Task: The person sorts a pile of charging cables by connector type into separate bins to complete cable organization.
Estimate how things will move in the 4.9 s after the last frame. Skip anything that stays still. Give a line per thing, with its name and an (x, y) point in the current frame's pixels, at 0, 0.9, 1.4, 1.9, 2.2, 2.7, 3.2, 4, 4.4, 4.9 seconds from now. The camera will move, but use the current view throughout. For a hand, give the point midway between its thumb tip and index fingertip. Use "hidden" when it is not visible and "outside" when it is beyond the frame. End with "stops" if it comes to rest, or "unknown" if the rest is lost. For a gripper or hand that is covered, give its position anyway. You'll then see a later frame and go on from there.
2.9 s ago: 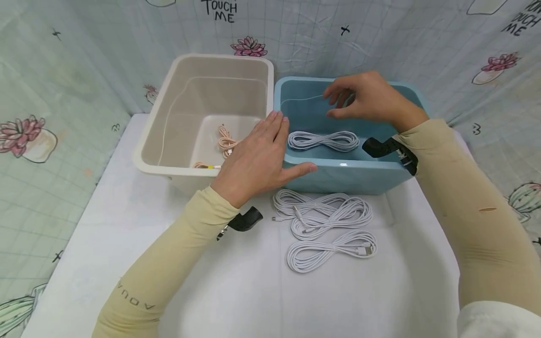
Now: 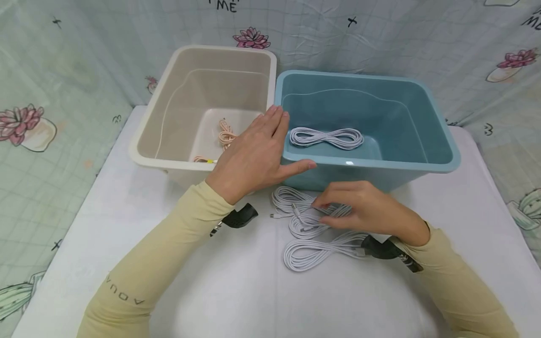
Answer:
coiled white USB cable: (321, 221) (321, 221) (321, 219) (326, 223) (328, 223) (332, 220) (329, 220) (318, 218) (332, 226) (337, 224)
right hand: (316, 218) (312, 226) (315, 225) (316, 225) (317, 223) (319, 220) (319, 219) (319, 210) (325, 209) (327, 208)

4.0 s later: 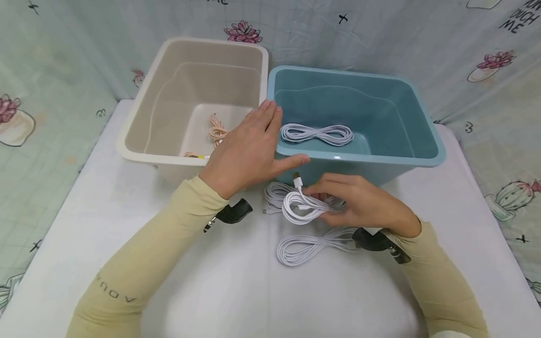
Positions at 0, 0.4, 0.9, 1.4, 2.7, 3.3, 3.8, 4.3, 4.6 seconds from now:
coiled white USB cable: (320, 206) (326, 205) (329, 205) (331, 203) (353, 184) (356, 169) (358, 152) (357, 135) (353, 128)
right hand: (312, 205) (318, 204) (320, 203) (324, 201) (351, 184) (351, 171) (354, 156) (356, 138) (351, 130)

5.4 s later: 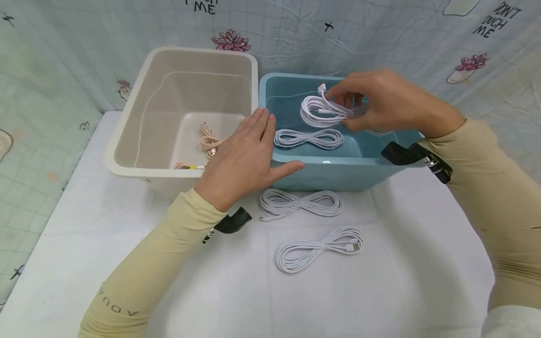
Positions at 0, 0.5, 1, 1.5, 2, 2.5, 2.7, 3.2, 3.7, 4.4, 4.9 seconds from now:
coiled white USB cable: (341, 113) (336, 108) (332, 103) (323, 109) (324, 114) (316, 138) stops
right hand: (334, 112) (326, 106) (320, 100) (311, 105) (312, 109) (312, 107) (311, 106) (315, 107) (322, 109) (330, 125) (333, 145)

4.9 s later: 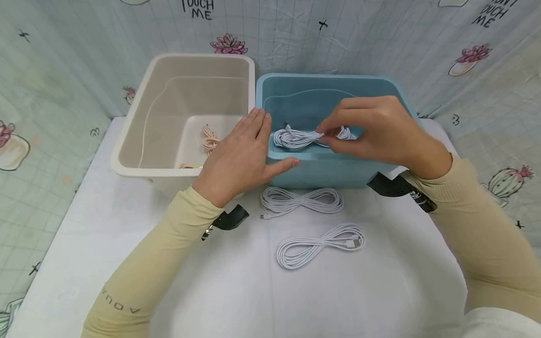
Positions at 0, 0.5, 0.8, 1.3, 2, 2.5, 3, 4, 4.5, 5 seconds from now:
right hand: (323, 140) (319, 167) (316, 179) (308, 199) (299, 204) (297, 205) (297, 210) stops

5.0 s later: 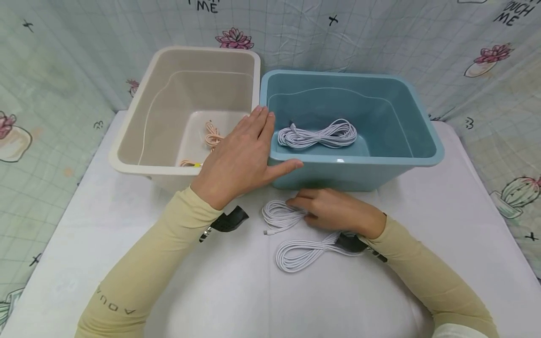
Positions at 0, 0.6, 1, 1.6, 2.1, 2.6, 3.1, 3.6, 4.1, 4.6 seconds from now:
coiled white USB cable: (302, 212) (302, 216) (303, 213) (305, 214) (309, 218) (313, 218) (320, 213) (326, 197) (333, 184) (344, 170)
right hand: (296, 211) (297, 213) (297, 210) (301, 213) (305, 216) (312, 216) (320, 213) (325, 196) (332, 184) (341, 169)

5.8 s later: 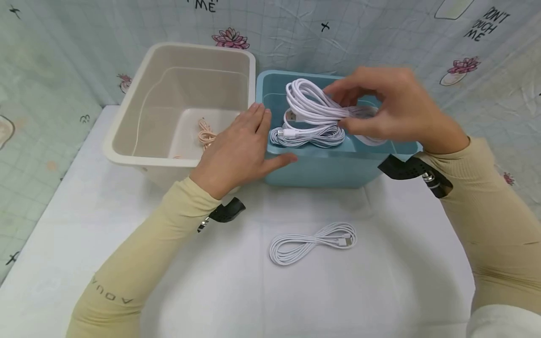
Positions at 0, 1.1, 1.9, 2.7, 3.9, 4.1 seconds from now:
coiled white USB cable: (337, 112) (338, 97) (323, 95) (314, 99) (309, 133) (309, 133)
right hand: (335, 108) (331, 90) (316, 92) (308, 96) (311, 110) (312, 116)

